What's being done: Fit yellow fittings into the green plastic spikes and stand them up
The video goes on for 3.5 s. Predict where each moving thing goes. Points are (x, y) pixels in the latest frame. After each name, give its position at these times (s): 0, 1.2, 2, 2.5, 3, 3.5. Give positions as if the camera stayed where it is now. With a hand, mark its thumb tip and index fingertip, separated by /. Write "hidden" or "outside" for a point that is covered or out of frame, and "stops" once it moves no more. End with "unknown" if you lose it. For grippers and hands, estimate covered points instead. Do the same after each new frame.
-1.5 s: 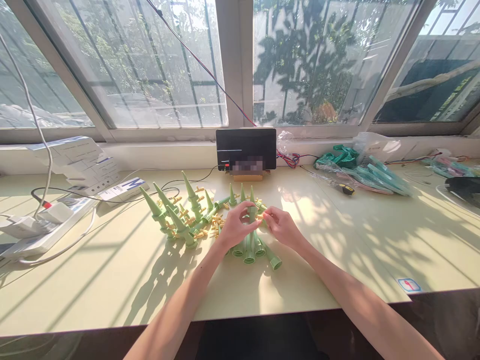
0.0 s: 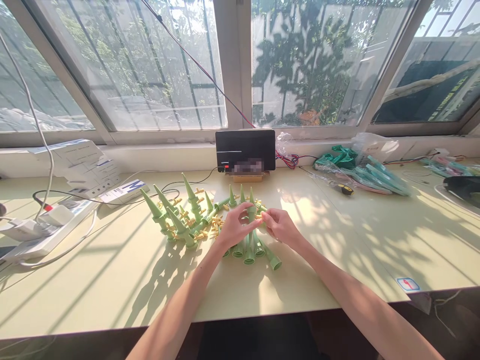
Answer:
green plastic spike: (271, 255) (271, 255) (271, 255) (272, 258) (274, 256) (263, 201)
left hand: (261, 220)/(257, 208) (247, 204)/(247, 208) (248, 205)/(249, 210) (247, 205)/(249, 210) (247, 205)/(249, 210) (249, 205)/(253, 208)
right hand: (261, 212)/(266, 223) (263, 218)/(263, 209) (262, 221)/(263, 216) (265, 248)/(266, 241) (271, 248)/(267, 241) (261, 200)/(269, 199)

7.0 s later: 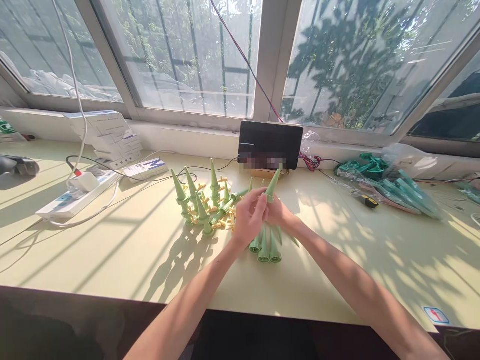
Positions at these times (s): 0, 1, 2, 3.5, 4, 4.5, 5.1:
green plastic spike: (273, 185) (274, 190) (277, 190) (281, 193) stops
left hand: (267, 197)/(272, 190) (272, 198)/(274, 197) (276, 202)/(276, 200) (278, 206)/(277, 200) stops
right hand: (258, 207)/(258, 211) (282, 203)/(281, 202) (286, 200)/(281, 201) (285, 203)/(284, 213) (286, 203)/(288, 214) (285, 204)/(284, 216) (286, 202)/(284, 214)

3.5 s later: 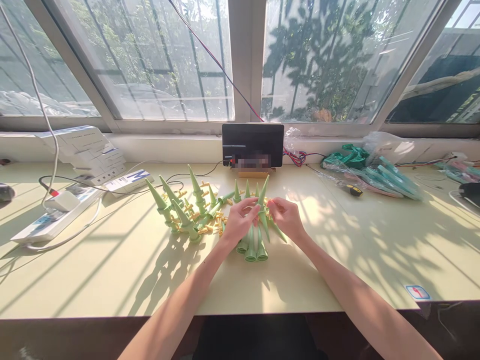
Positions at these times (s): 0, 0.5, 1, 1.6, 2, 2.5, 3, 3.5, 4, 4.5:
green plastic spike: (263, 193) (267, 195) (263, 196) (264, 195) (264, 195) (264, 196) (264, 197) (264, 197) (264, 196) (268, 209)
left hand: (261, 206)/(261, 200) (263, 209)/(264, 200) (264, 208)/(264, 206) (263, 209)/(263, 203) (263, 209)/(265, 203) (264, 210)/(265, 204) (263, 211)/(264, 203) (263, 211)/(263, 203) (262, 211)/(263, 204) (243, 217)/(245, 223)
right hand: (268, 202)/(269, 212) (269, 202)/(272, 213) (268, 203)/(270, 215) (268, 201)/(268, 213) (269, 202)/(268, 213) (268, 202)/(268, 214) (267, 204)/(269, 217) (267, 205)/(268, 216) (266, 205)/(268, 217) (250, 219)/(253, 229)

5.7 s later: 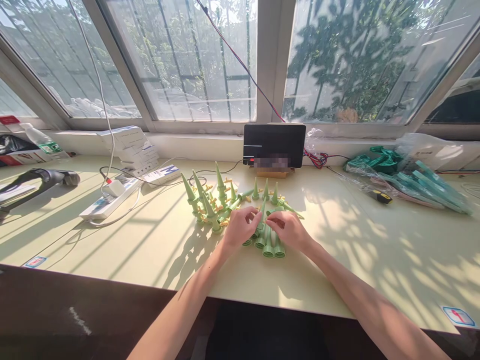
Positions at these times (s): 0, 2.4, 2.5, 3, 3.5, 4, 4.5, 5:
green plastic spike: (262, 223) (265, 242) (265, 242) (262, 237) (258, 223) (256, 226) (259, 221) (255, 216)
small yellow fitting: hidden (239, 212) (239, 212) (243, 203) (280, 206) stops
left hand: (262, 214)/(261, 220) (271, 240)/(261, 248) (271, 239)/(261, 249) (270, 234)/(260, 244) (256, 209)/(255, 215) (264, 219)/(258, 221) (263, 224)/(263, 217) (260, 215)/(259, 215)
right hand: (267, 221)/(267, 225) (241, 212)/(245, 217) (240, 212)/(244, 217) (243, 203)/(245, 205) (282, 205)/(280, 204) (280, 207)/(276, 205) (278, 209)/(274, 208) (280, 206)/(277, 209)

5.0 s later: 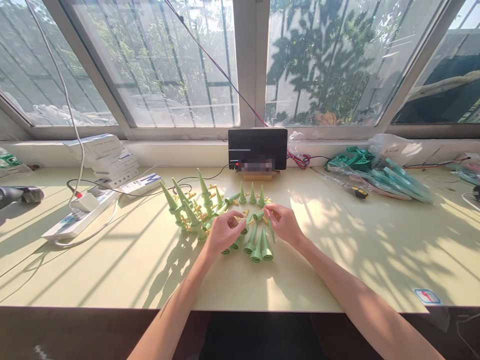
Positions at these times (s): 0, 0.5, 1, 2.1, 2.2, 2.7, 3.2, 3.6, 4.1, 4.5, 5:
green plastic spike: (241, 222) (246, 211) (245, 206) (246, 208) (246, 207) (245, 209) (247, 212) stops
small yellow fitting: (265, 210) (261, 210) (258, 212) (255, 217) stops
left hand: (246, 220)/(246, 221) (242, 212)/(244, 211) (242, 212)/(243, 209) (248, 218)/(244, 212) (249, 219)/(245, 210) (251, 223)/(249, 209) (253, 225)/(251, 210) stops
right hand: (265, 210)/(263, 213) (264, 211)/(261, 213) (261, 214)/(259, 215) (258, 218)/(257, 217) (259, 218)/(257, 218) (258, 217)/(257, 218) (260, 216)/(263, 227) (258, 217)/(257, 219) (258, 218)/(259, 224) (257, 218)/(257, 218) (260, 218)/(260, 228)

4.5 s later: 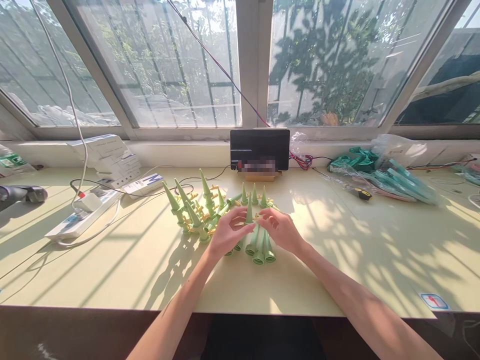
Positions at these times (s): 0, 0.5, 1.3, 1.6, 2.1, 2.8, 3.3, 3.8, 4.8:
right hand: (260, 219)/(260, 219) (262, 219)/(263, 229) (258, 223)/(259, 224) (258, 225)/(258, 226) (260, 224)/(264, 236) (258, 225)/(258, 227) (258, 223)/(264, 236) (257, 218)/(267, 232) (257, 217)/(267, 232)

